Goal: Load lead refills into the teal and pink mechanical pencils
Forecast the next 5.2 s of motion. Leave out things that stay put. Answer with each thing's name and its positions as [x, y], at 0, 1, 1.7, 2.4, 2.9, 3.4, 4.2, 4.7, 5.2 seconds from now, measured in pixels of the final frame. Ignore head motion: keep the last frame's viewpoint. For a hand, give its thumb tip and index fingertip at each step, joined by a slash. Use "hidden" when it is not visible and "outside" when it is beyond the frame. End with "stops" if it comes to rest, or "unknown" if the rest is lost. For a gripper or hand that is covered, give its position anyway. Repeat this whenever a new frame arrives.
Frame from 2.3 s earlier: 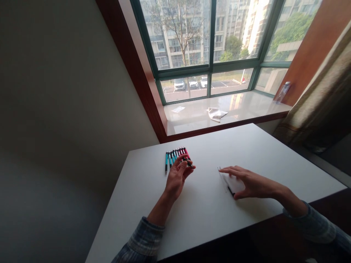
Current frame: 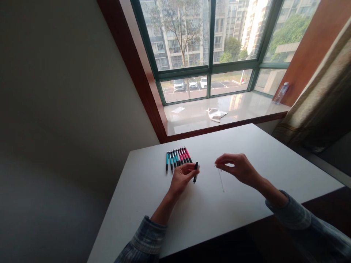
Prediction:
white pen barrel with black clicker: [195, 177] [195, 173] [192, 173] [193, 173] [194, 168] [197, 179] stops
black pen grip section: [196, 167] [193, 164] [192, 164] [192, 164] [189, 163] [197, 166] stops
thin white pen refill: [222, 180] [223, 177] [205, 146] [196, 156] [198, 158] [200, 160] stops
small pen spring: hidden hidden [222, 170] [223, 169] [224, 168] [216, 162] [204, 153] [203, 157] [203, 157]
left hand: [201, 170]/[199, 166] [199, 168]/[197, 165] [197, 168]/[195, 164] [198, 168]/[195, 165] [195, 166]/[192, 163] [201, 172]/[199, 168] stops
right hand: [217, 168]/[215, 165] [223, 179]/[222, 181] [206, 145]/[202, 141] [197, 156]/[194, 157] [223, 170]/[221, 170] [209, 151]/[205, 149] [205, 151]/[203, 146] [204, 158]/[200, 152] [204, 154]/[204, 155]

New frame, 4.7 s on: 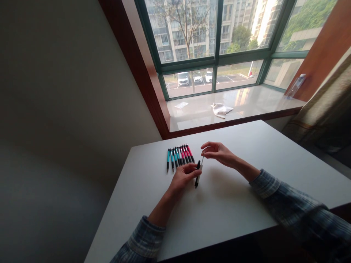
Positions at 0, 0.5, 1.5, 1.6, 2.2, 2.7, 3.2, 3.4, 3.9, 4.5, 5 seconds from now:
white pen barrel with black clicker: [198, 178] [199, 177] [178, 160] [178, 161] [181, 163] [186, 164] stops
black pen grip section: [199, 165] [199, 166] [205, 146] [204, 149] [202, 152] [198, 157] [199, 160] stops
thin white pen refill: [202, 160] [203, 160] [191, 152] [191, 153] [193, 156] hidden hidden hidden hidden hidden hidden
left hand: [203, 172]/[201, 167] [203, 172]/[201, 166] [183, 159]/[184, 157] [183, 160]/[185, 157] [186, 162]/[188, 159] [190, 163]/[192, 161] [191, 163]/[193, 162] stops
right hand: [204, 156]/[201, 150] [205, 152]/[205, 154] [207, 147]/[200, 146] [206, 149]/[202, 147] [205, 153]/[204, 150] [202, 159]/[201, 155] [202, 159]/[200, 156] [202, 160]/[202, 159] [201, 158]/[202, 160] [202, 157]/[203, 164] [201, 161]/[203, 161]

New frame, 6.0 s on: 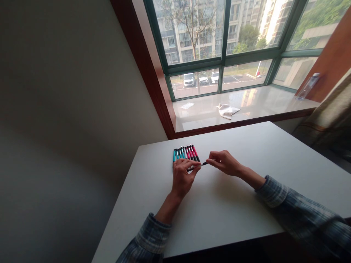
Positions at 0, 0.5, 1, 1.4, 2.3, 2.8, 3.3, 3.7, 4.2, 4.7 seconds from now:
white pen barrel with black clicker: [194, 167] [194, 168] [195, 163] [193, 173] [197, 151] [198, 152] [199, 149] [209, 145] [213, 150] [204, 149]
black pen grip section: [205, 163] [205, 164] [207, 161] [203, 172] [202, 157] [200, 160] [201, 158] [205, 149] [210, 137] [210, 145]
left hand: [201, 167]/[202, 164] [200, 168]/[202, 165] [189, 158]/[189, 149] [180, 155]/[184, 147] [178, 155]/[182, 153] [176, 155]/[179, 154] [180, 157]/[183, 156] [188, 149]/[192, 148] [199, 146]/[197, 138] [207, 149]/[209, 145]
right hand: [207, 160]/[212, 165] [206, 162]/[213, 168] [207, 158]/[213, 168] [202, 174]/[208, 179] [203, 156]/[201, 153] [202, 156]/[197, 157] [201, 161]/[200, 163] [202, 157]/[199, 159] [210, 138]/[208, 135] [209, 135]/[216, 146]

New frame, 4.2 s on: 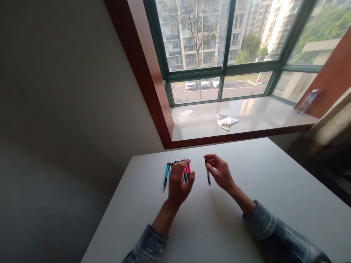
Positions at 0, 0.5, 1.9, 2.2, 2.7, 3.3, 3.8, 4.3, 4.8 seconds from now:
white pen barrel with black clicker: [208, 177] [198, 175] hidden hidden hidden hidden hidden hidden [201, 185]
black pen grip section: [206, 162] [205, 170] [197, 169] [197, 170] [193, 166] [194, 165] [203, 173] [202, 168] [204, 169]
small metal pen tip: [205, 156] hidden [198, 164] [199, 164] [231, 150] [231, 153] stops
left hand: [193, 173]/[192, 164] [201, 176]/[205, 171] [197, 172]/[197, 182] [197, 172]/[194, 185] [193, 170]/[194, 176] [194, 171]/[195, 178] [202, 175]/[202, 184] [201, 173]/[204, 180] [204, 172]/[209, 182]
right hand: [206, 164]/[204, 159] [205, 160]/[212, 171] [202, 166]/[200, 161] [201, 166]/[201, 163] [231, 152]/[230, 149] [209, 166]/[221, 171] [203, 168]/[212, 176] [202, 170]/[200, 169] [205, 169]/[203, 157]

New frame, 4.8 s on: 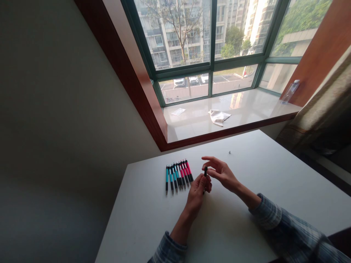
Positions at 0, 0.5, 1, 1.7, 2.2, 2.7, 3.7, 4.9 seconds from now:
white pen barrel with black clicker: [204, 188] [205, 188] [205, 187] [206, 186] [207, 185] [206, 186] [206, 179] [189, 182]
black pen grip section: [206, 172] [205, 172] [205, 171] [206, 169] [227, 149] [232, 153] [233, 156] [233, 156]
left hand: [206, 175]/[211, 183] [206, 175]/[211, 183] [206, 175]/[211, 183] [207, 175]/[213, 185] [207, 176]/[214, 180] [206, 175]/[213, 179] [208, 177]/[211, 183] [202, 175]/[202, 177]
right hand: [206, 172]/[202, 159] [206, 172]/[202, 162] [206, 173]/[203, 163] [208, 170]/[204, 160] [227, 150]/[226, 143] [233, 154]/[231, 151] [213, 168]/[212, 170] [230, 161]/[229, 163]

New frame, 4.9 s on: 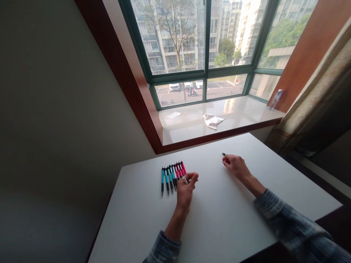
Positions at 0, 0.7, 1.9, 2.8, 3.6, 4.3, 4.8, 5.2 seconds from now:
white pen barrel with black clicker: [185, 180] [188, 181] [192, 181] [192, 186] [195, 174] [197, 172] [208, 173] [219, 161]
left hand: [198, 173]/[198, 176] [201, 174]/[200, 177] [202, 174]/[204, 176] [189, 170]/[197, 170] [189, 170]/[189, 166] [191, 172]/[188, 169] [206, 180]/[204, 178] [205, 179]/[203, 178]
right hand: [223, 161]/[223, 163] [229, 164]/[226, 165] [223, 161]/[216, 153] [193, 194]/[195, 191] [197, 182]/[199, 181] [205, 173]/[203, 172] [212, 167]/[212, 163] [223, 160]/[222, 156]

